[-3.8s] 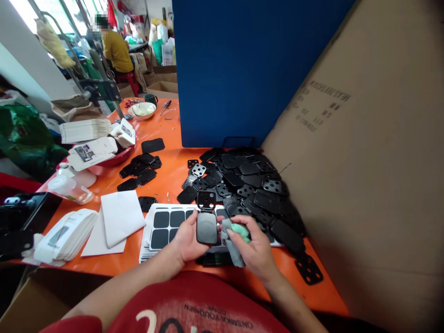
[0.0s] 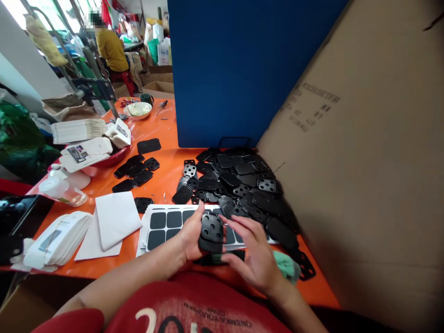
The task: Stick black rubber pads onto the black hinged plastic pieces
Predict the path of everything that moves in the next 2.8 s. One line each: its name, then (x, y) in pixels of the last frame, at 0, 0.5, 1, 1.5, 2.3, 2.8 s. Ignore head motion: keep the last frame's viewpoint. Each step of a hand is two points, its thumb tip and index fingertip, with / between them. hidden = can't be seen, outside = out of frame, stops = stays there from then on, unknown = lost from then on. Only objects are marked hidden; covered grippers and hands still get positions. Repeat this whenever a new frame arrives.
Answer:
green and black utility knife: (225, 257) (225, 257) (225, 257) (212, 265) (224, 246) (225, 243)
black hinged plastic piece: (212, 232) (208, 243) (201, 242) (189, 227) (203, 229) (202, 231)
left hand: (200, 201)/(225, 217) (199, 208)/(213, 226) (198, 220)/(211, 253) (200, 217)/(199, 215) (193, 229)/(205, 215) (193, 230)/(204, 217)
right hand: (227, 254)/(230, 223) (209, 248)/(203, 223) (225, 222)/(217, 226) (223, 265)/(216, 256) (221, 253)/(213, 237) (221, 247)/(214, 235)

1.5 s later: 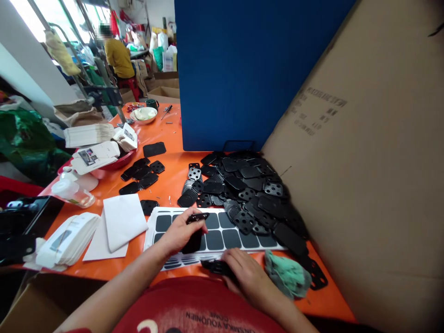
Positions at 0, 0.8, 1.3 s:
green and black utility knife: (219, 268) (231, 250) (232, 248)
black hinged plastic piece: (195, 229) (209, 232) (208, 234)
left hand: (205, 220)/(204, 218) (199, 231)/(210, 218) (198, 233)/(209, 220)
right hand: (228, 269)/(221, 260) (227, 257)/(219, 241) (227, 251)/(220, 239)

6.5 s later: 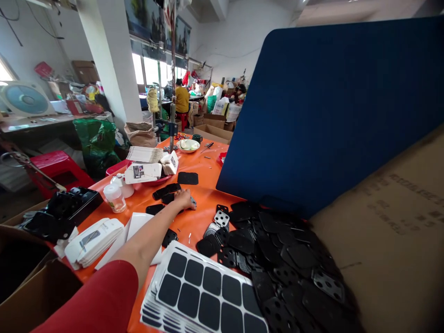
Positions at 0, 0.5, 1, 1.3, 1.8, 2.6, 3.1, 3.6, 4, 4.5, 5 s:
black hinged plastic piece: (190, 201) (194, 206) (218, 239) (243, 332) outside (231, 316) (245, 323) (237, 330) (232, 319) (213, 297) (220, 318)
left hand: (193, 200)/(190, 194) (198, 209)/(199, 202) (217, 252)/(219, 231) (239, 324)/(236, 296) (241, 323)/(236, 305) (255, 331)/(262, 328) outside/(241, 329) outside outside (213, 310)/(223, 290) (219, 329)/(229, 313)

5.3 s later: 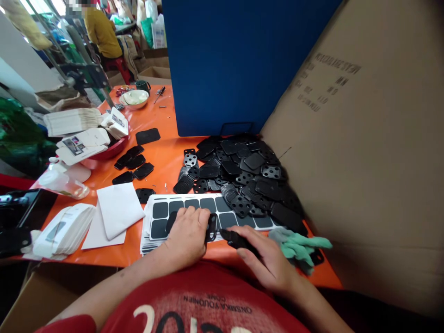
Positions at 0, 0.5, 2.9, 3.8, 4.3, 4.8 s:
green and grey cloth: (297, 248) (297, 248) (289, 259) (213, 251) (206, 225) (214, 227)
green and black utility knife: (238, 240) (230, 241) (241, 256) stops
black hinged plastic piece: (203, 227) (204, 224) (208, 219) (206, 215) (210, 224) (212, 218)
left hand: (201, 232)/(209, 221) (210, 237)/(217, 228) (197, 206)/(224, 213) (200, 207)/(218, 206) (204, 216)/(217, 221) (201, 219)/(225, 229)
right hand: (239, 247)/(228, 231) (230, 246)/(225, 234) (283, 286)/(273, 261) (209, 235)/(206, 238) (203, 226)/(201, 226) (198, 234)/(195, 237)

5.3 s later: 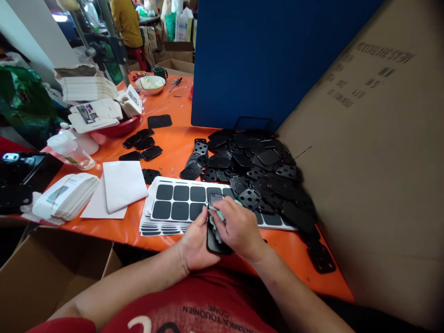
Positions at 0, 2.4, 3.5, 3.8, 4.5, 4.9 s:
green and grey cloth: (218, 220) (280, 252) (307, 269) stops
black hinged plastic piece: (152, 153) (149, 148) (229, 256) (222, 258) (234, 252) (241, 249)
left hand: (207, 206)/(226, 214) (157, 153)/(153, 145) (209, 244)/(225, 245) (201, 252)/(220, 252) (219, 257)/(231, 257) (227, 250)/(245, 259)
right hand: (210, 212)/(209, 213) (274, 251)/(274, 241) (215, 291)/(214, 224) (208, 287)/(209, 234) (258, 229)/(231, 215) (257, 203)/(235, 202)

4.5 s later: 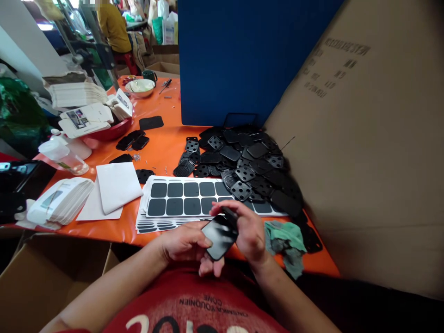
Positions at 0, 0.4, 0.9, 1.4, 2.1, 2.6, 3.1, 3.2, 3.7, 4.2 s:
green and grey cloth: (285, 242) (285, 242) (278, 242) (220, 223) (223, 232) (253, 228) stops
black hinged plastic piece: (221, 234) (227, 231) (207, 205) (219, 197) (232, 206) (216, 202) (203, 169) (211, 166) hidden hidden
black hinged plastic piece: (305, 228) (305, 228) (305, 228) (305, 228) (305, 228) (304, 240) (290, 209) (264, 195) (231, 180) hidden
black hinged plastic piece: (145, 176) (145, 176) (145, 176) (145, 176) (145, 176) (145, 176) (145, 176) (145, 176) (144, 169) (143, 162)
left hand: (211, 244)/(222, 243) (218, 236)/(236, 243) (197, 191)/(220, 200) (212, 197)/(239, 200) (220, 201)/(243, 206) (209, 190)/(226, 194) (209, 158)/(204, 154) (217, 153)/(214, 149) (173, 168)/(168, 160) (149, 165)/(145, 158)
right hand: (243, 213)/(220, 204) (245, 192)/(226, 194) (285, 249)/(276, 230) (227, 211)/(218, 207) (231, 236)/(223, 231) (306, 246)/(305, 234) (294, 205)/(293, 191) (268, 186)/(267, 176) (245, 189)/(241, 182) (240, 203)/(233, 199)

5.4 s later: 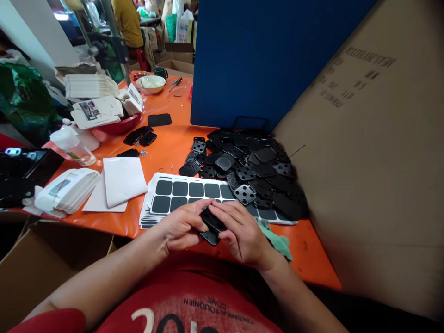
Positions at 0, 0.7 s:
black hinged plastic piece: (212, 225) (199, 218)
left hand: (206, 229)/(222, 202) (200, 217)/(203, 202)

